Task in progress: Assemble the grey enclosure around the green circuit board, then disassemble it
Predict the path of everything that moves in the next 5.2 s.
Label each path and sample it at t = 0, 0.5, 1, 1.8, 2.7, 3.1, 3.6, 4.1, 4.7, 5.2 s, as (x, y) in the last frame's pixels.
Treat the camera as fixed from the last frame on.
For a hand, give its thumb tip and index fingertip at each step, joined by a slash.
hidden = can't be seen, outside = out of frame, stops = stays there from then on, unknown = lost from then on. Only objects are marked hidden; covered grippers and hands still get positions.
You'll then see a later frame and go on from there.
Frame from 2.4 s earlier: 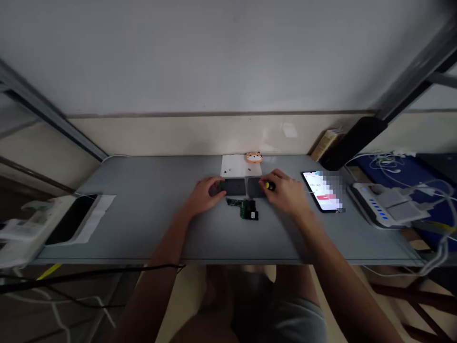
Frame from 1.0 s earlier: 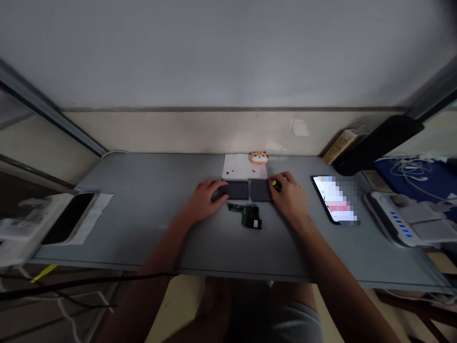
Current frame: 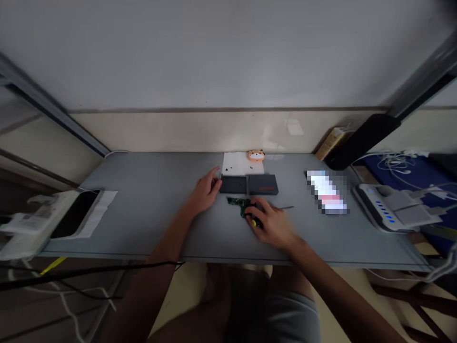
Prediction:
green circuit board: (244, 206) (243, 208) (242, 208) (243, 207) (239, 162) (234, 180) (234, 181) (235, 184) (240, 182) (240, 182)
black and yellow screwdriver: (257, 221) (257, 224) (257, 221) (256, 220) (253, 169) (246, 186) (246, 187) (248, 188) (281, 164) (271, 164)
left hand: (219, 181)/(219, 169) (215, 181)/(216, 168) (212, 181)/(217, 172) (213, 183)/(219, 175) (214, 184)/(220, 178) (216, 184)/(221, 178) (216, 184)/(222, 179) (213, 173)/(220, 170) (234, 184)/(238, 175) (238, 193)/(242, 174)
right hand: (249, 218)/(244, 214) (249, 220)/(244, 214) (246, 218)/(243, 209) (246, 217)/(243, 210) (243, 172)/(242, 166) (237, 188)/(235, 183) (237, 190)/(235, 184) (242, 197)/(236, 179) (301, 143)/(277, 161) (269, 149)/(266, 165)

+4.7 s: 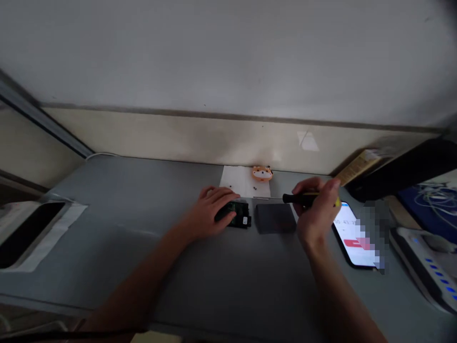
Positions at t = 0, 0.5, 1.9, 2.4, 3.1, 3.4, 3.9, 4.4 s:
black and yellow screwdriver: (300, 199) (283, 193) (289, 195) (280, 201) (272, 202) (268, 201) (270, 197) (268, 197)
left hand: (231, 211)/(239, 198) (236, 222)/(243, 198) (235, 224)/(243, 195) (234, 208)/(236, 209) (238, 211)/(239, 212) (237, 210)/(238, 211) (239, 226)/(243, 197) (240, 225)/(244, 198)
right hand: (336, 175)/(293, 191) (283, 173)/(275, 191) (304, 175)/(291, 190) (291, 179)/(280, 196) (257, 195)/(268, 194) (252, 197)/(262, 196) (254, 191)/(264, 192) (252, 193)/(262, 192)

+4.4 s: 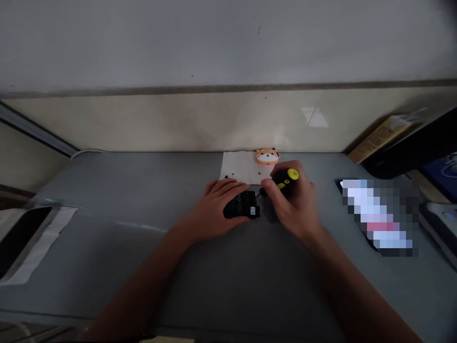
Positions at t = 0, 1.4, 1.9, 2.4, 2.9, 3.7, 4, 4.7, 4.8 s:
black and yellow screwdriver: (280, 182) (278, 170) (289, 174) (291, 175) (284, 179) (286, 174) (284, 179) (293, 177) (288, 173)
left hand: (247, 216)/(250, 187) (249, 215)/(244, 207) (252, 216)/(250, 204) (251, 215)/(249, 205) (248, 215)/(247, 207) (249, 214)/(249, 204) stops
right hand: (261, 179)/(272, 178) (257, 159)/(263, 166) (269, 158)/(284, 168) (278, 158)/(282, 175) (286, 155)/(288, 171) (311, 142)/(269, 161) (291, 148)/(288, 168) (298, 147)/(288, 168) (318, 139)/(281, 160)

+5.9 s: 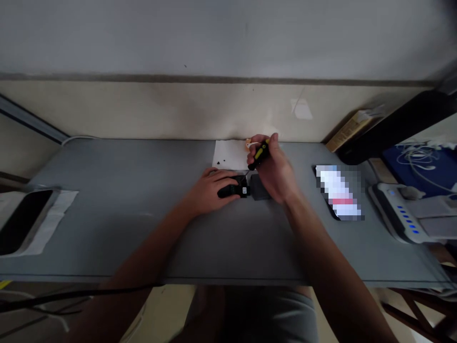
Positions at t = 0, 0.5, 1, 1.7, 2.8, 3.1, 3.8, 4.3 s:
black and yellow screwdriver: (259, 155) (259, 155) (259, 160) (264, 162) (272, 153) (262, 158) stops
left hand: (238, 194)/(237, 187) (239, 194)/(237, 186) (238, 194)/(238, 187) (237, 194)/(234, 189) (224, 174)/(228, 171) (226, 176)/(228, 173) stops
right hand: (278, 127)/(256, 148) (279, 131)/(257, 145) (275, 132)/(260, 148) (271, 137)/(269, 155) (277, 134)/(271, 150) (269, 136)/(263, 153) stops

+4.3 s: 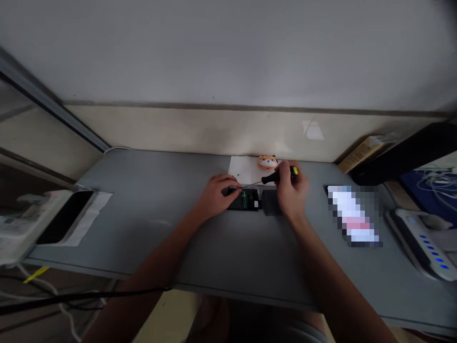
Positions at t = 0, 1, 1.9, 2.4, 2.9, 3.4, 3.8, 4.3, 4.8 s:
black and yellow screwdriver: (273, 176) (263, 181) (247, 172) (249, 169) (252, 168) (252, 172) (255, 175) (248, 174) (250, 178)
left hand: (237, 188)/(239, 188) (226, 183)/(231, 185) (232, 186)/(234, 192) stops
right hand: (282, 159)/(274, 173) (267, 166)/(264, 175) (238, 161)/(246, 172) (241, 152)/(252, 167) (268, 150)/(242, 149) (261, 149)/(254, 154) (251, 151)/(262, 165) (248, 154)/(255, 164) (252, 154)/(254, 167)

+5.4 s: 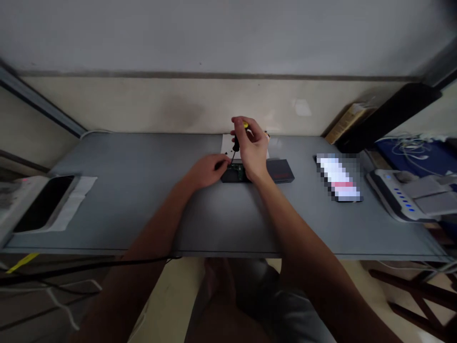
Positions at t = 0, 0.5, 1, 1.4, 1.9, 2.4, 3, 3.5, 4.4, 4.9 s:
grey enclosure cover: (278, 171) (278, 171) (278, 171) (278, 171) (278, 171) (264, 170) (249, 169) (242, 171) (252, 167) (250, 170)
black and yellow screwdriver: (238, 141) (246, 137) (242, 141) (244, 139) (275, 130) (278, 165) (260, 168) (252, 168) (268, 168) (265, 170)
left hand: (227, 162)/(229, 167) (226, 163)/(229, 166) (225, 163)/(229, 166) (226, 161)/(228, 167) (228, 173)/(229, 156) (225, 183)/(229, 154) (229, 182)/(230, 154) (232, 184)/(230, 151) (235, 183)/(235, 154) (232, 183)/(235, 155)
right hand: (234, 115)/(232, 121) (240, 114)/(234, 118) (233, 119)/(250, 130) (247, 116)/(240, 126) (257, 126)/(252, 125) (269, 182)/(262, 162) (257, 184)/(243, 165) (246, 185)/(234, 164) (253, 177)/(249, 165) (249, 182)/(246, 169)

